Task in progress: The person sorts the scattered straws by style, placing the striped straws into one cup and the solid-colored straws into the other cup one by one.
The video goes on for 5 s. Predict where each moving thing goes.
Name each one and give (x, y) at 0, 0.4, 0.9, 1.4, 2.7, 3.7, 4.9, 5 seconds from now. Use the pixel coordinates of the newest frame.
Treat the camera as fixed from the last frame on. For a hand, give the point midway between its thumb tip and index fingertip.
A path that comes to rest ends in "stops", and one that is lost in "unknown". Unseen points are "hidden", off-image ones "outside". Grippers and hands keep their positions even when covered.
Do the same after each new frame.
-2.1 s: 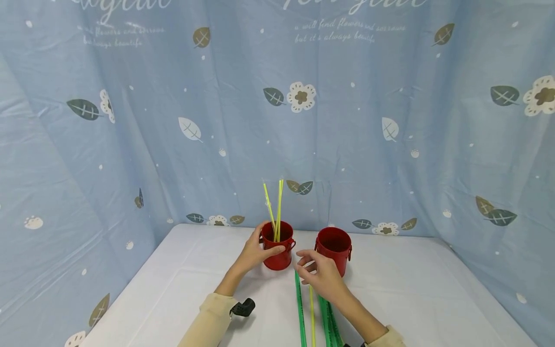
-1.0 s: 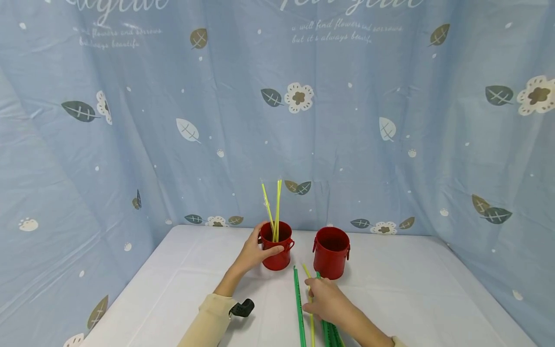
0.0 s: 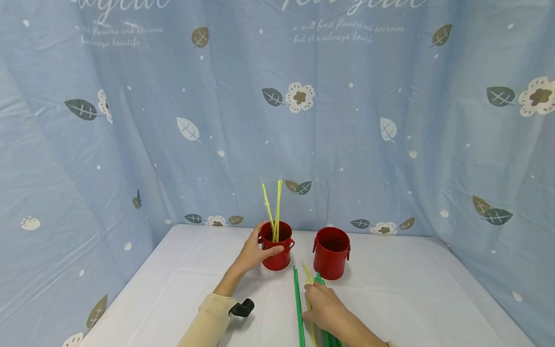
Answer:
thin yellow straw: (310, 320) (309, 314) (308, 311) (308, 310) (314, 305) (316, 300) (307, 259) (304, 250)
right hand: (303, 311) (302, 320) (303, 319) (301, 306) (303, 295) (306, 290) (300, 232) (297, 225)

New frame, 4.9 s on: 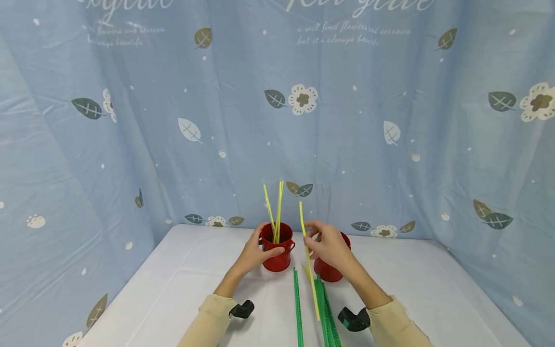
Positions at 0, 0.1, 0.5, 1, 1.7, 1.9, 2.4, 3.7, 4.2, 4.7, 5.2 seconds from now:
thin yellow straw: (309, 261) (306, 253) (299, 218) (294, 198) (288, 197) (287, 201) (286, 207) (284, 212) stops
right hand: (301, 234) (299, 227) (296, 199) (295, 183) (290, 183) (288, 187) (285, 200) (286, 208) (287, 244) (295, 273) (302, 281)

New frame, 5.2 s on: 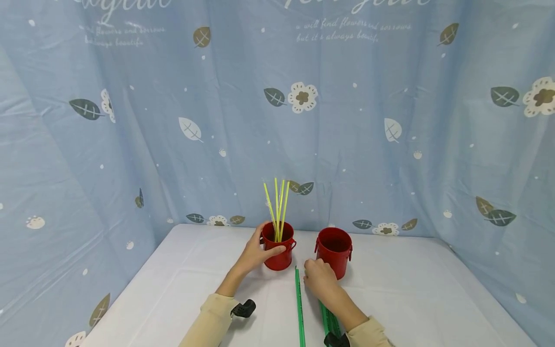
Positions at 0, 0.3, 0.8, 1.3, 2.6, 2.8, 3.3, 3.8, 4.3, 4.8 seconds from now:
thin yellow straw: (305, 274) (304, 274) (317, 299) (320, 301) (320, 298) (321, 299) (321, 299) (321, 299) (321, 298) (322, 294)
right hand: (303, 280) (302, 279) (302, 284) (301, 273) (303, 270) (303, 270) (303, 271) (303, 272) (304, 269) (307, 264)

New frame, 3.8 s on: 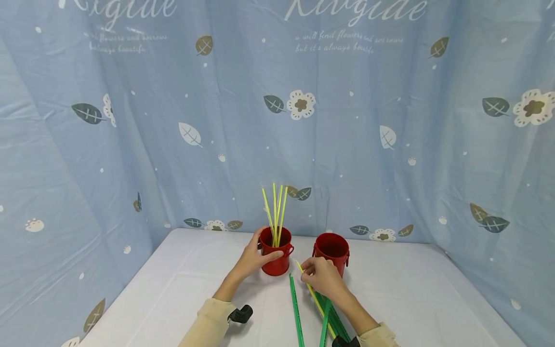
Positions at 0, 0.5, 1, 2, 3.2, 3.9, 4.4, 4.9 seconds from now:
thin yellow straw: (318, 304) (319, 303) (319, 299) (299, 234) (292, 207) (287, 213) stops
right hand: (300, 276) (302, 274) (304, 269) (302, 197) (300, 177) (287, 191) (283, 206) (290, 244)

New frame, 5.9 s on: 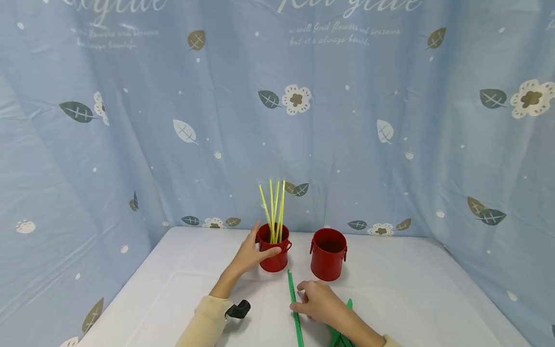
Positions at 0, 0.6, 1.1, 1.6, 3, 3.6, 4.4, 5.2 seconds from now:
wide green straw: (295, 309) (295, 309) (295, 308) (294, 308) (293, 306) (295, 308) (300, 305) (315, 299)
left hand: (266, 236) (266, 235) (281, 223) (320, 234) (329, 242) (332, 240) (328, 242) (327, 244)
right hand: (292, 305) (291, 306) (290, 309) (290, 311) (289, 315) (290, 309) (295, 303) (311, 304)

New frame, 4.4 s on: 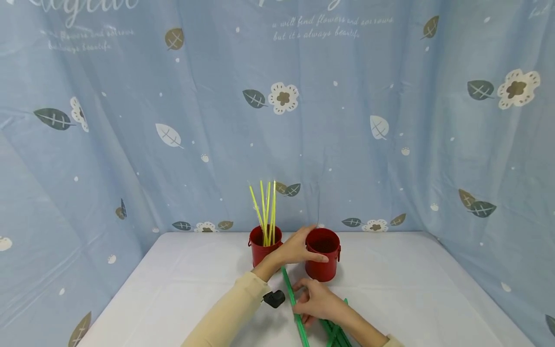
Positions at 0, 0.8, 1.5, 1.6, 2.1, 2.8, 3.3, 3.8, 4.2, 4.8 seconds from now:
wide green straw: (295, 308) (309, 303) (340, 246) (341, 239) (340, 208) (335, 209) (331, 215) (322, 227) stops
right hand: (289, 307) (306, 308) (340, 240) (342, 233) (340, 207) (335, 209) (331, 216) (332, 221) (335, 238) (337, 282)

